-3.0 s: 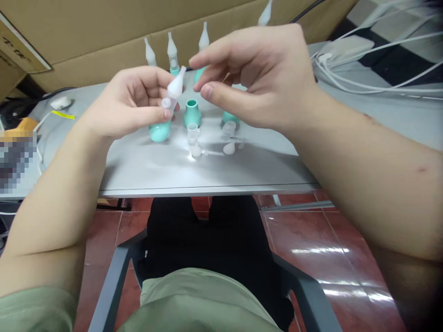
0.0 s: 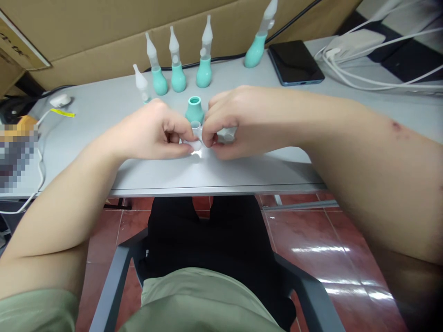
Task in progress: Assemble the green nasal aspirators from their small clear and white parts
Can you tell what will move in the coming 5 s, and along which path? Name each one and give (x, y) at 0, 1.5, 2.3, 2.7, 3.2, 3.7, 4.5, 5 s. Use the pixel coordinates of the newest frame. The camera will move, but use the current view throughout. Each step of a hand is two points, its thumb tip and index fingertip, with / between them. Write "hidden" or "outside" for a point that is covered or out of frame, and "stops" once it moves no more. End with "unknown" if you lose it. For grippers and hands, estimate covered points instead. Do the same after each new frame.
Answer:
white nozzle tip: (196, 146) (195, 92) (195, 96) (196, 101) (198, 108) (197, 113) (194, 101) (194, 94)
small white valve insert: hidden (200, 94) (200, 97) (200, 102) (202, 108) (200, 114) (197, 102) (199, 94)
left hand: (190, 150)/(193, 148) (193, 98)/(198, 96) (190, 104)/(199, 98) (194, 111)/(200, 104) (197, 117)/(198, 112) (198, 118)/(195, 114) (195, 104)/(192, 107) (191, 97)/(192, 100)
right hand: (215, 139)/(206, 148) (190, 90)/(199, 87) (188, 101)/(200, 93) (186, 115)/(204, 100) (191, 123)/(198, 102) (188, 130)/(202, 106) (184, 114)/(202, 100) (190, 97)/(199, 98)

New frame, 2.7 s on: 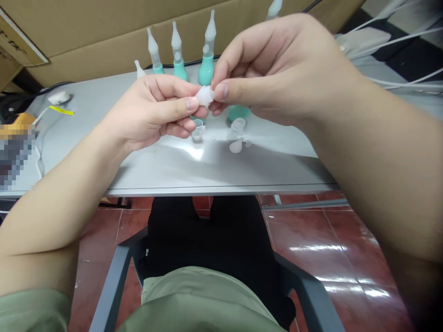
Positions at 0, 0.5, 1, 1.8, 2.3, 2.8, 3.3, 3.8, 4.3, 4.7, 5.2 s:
white nozzle tip: (204, 96) (205, 104) (204, 109) (201, 97) (200, 89) (200, 89) (201, 92) (202, 104) stops
small white valve insert: (212, 95) (212, 102) (211, 108) (207, 96) (208, 89) (208, 88) (209, 94) (210, 103) (209, 103) (209, 106) hidden
left hand: (199, 107)/(207, 99) (202, 113)/(205, 108) (203, 115)/(202, 110) (200, 101)/(198, 103) (196, 93)/(199, 95) (197, 93)/(199, 95) (197, 97)/(202, 99) (195, 112)/(204, 108) (200, 113)/(202, 109) (204, 111)/(202, 109) (202, 109)/(201, 109)
right hand: (193, 110)/(213, 95) (199, 120)/(206, 97) (196, 127)/(210, 101) (191, 110)/(210, 95) (196, 93)/(207, 93) (205, 87)/(204, 89) (191, 102)/(215, 93) (194, 120)/(211, 97) (195, 125)/(201, 94) (194, 124)/(202, 101) (187, 126)/(209, 105)

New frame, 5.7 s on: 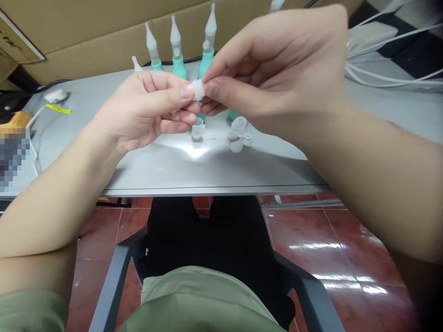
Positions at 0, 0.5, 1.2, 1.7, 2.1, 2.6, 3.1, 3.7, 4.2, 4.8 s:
white nozzle tip: (197, 90) (198, 90) (198, 96) (196, 91) (197, 90) (196, 103) (195, 97) (197, 93) (196, 93) (198, 116)
left hand: (200, 87)/(191, 98) (197, 89)/(193, 100) (195, 98)/(198, 103) (193, 93)/(195, 99) (192, 94)/(197, 97) (196, 106)/(197, 106) (193, 100)/(195, 99) (197, 94)/(192, 99) (195, 94)/(192, 99) (200, 134)/(197, 121)
right hand: (181, 90)/(207, 93) (182, 92)/(213, 97) (183, 111)/(214, 98) (177, 111)/(206, 93) (167, 99)/(186, 67) (179, 113)/(210, 100) (178, 95)/(207, 101) (181, 84)/(211, 94) (182, 97)/(209, 92) (189, 137)/(200, 101)

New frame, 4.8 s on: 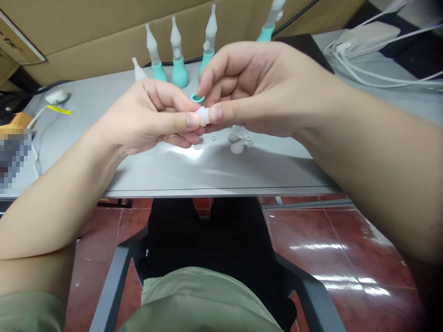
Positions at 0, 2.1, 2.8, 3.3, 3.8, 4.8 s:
white nozzle tip: (202, 116) (202, 151) stops
clear connector tube: (198, 140) (203, 131) (201, 118) (199, 91) (200, 92) (202, 97)
tiny clear valve disc: (213, 139) hidden (212, 102) (209, 80) (209, 85) (210, 91)
left hand: (204, 134)/(200, 121) (204, 130)/(204, 124) (204, 116)/(195, 117) (212, 77)/(191, 77) (203, 75)/(196, 77) (205, 85)/(198, 83)
right hand: (192, 138)/(204, 100) (202, 143)/(225, 142) (211, 100)/(213, 108) (196, 87)/(210, 82) (197, 90)/(204, 82) (184, 100)/(216, 92)

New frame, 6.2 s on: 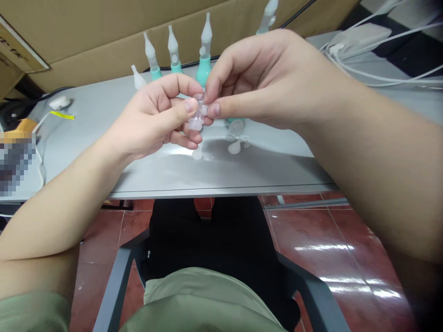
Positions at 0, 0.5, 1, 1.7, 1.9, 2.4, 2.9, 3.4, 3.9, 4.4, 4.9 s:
clear connector tube: (198, 113) (197, 114) (195, 106) (201, 96) (202, 95) (214, 73) (211, 81) (213, 72) (209, 85) (209, 94) (208, 103)
green rubber bulb: (197, 108) (197, 108) (197, 108) (197, 108) (197, 108) (197, 108) (194, 115) (186, 110) (186, 116) (185, 120) (183, 121)
tiny clear valve disc: (204, 110) (202, 113) (202, 105) hidden hidden hidden hidden hidden hidden (211, 92) (209, 103)
left hand: (204, 99)/(194, 99) (207, 104)/(192, 100) (206, 97)/(190, 85) (208, 109)/(198, 60) (213, 102)/(200, 65) (197, 117)/(193, 81) (193, 119)/(194, 109) (194, 103)/(199, 106) (192, 105)/(200, 110) (201, 107)/(200, 119) (216, 109)/(199, 124)
right hand: (190, 128)/(209, 104) (194, 130)/(208, 94) (191, 123)/(204, 97) (192, 119)/(212, 84) (194, 115)/(190, 95) (205, 81)/(206, 80) (197, 83)/(205, 83) (205, 89)/(207, 76) (206, 102)/(201, 86) (209, 109)/(200, 100) (211, 106)/(200, 108)

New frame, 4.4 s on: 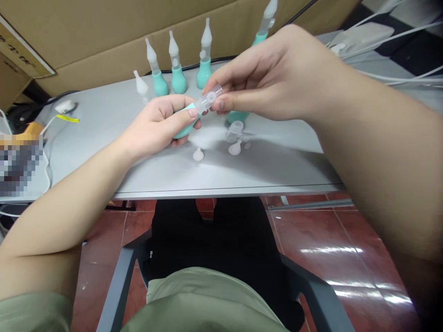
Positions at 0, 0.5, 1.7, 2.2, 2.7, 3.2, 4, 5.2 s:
white nozzle tip: (198, 155) (198, 155) (198, 155) (198, 155) (198, 155) (199, 155) (215, 94) (213, 103)
clear connector tube: (208, 99) (208, 106) (207, 109) (206, 109) (200, 116) (185, 90) (200, 108) (198, 116)
green rubber bulb: (186, 124) (186, 124) (184, 126) (184, 126) (185, 134) (181, 119) (180, 130) (179, 132)
tiny clear valve disc: (210, 97) (209, 106) (207, 110) (205, 110) (198, 116) (183, 89) hidden (197, 118)
left hand: (201, 111)/(200, 122) (215, 112)/(200, 126) (213, 116)/(199, 127) (211, 114)/(199, 126) (209, 128)/(205, 126) (193, 93)/(197, 92) (208, 108)/(207, 120) (214, 133)/(206, 125)
right hand: (209, 113)/(200, 104) (210, 110)/(200, 112) (207, 112)/(193, 111) (204, 114)/(192, 111) (201, 120)/(194, 131) (203, 150)/(203, 150) (204, 105)/(214, 93) (212, 108)/(202, 101)

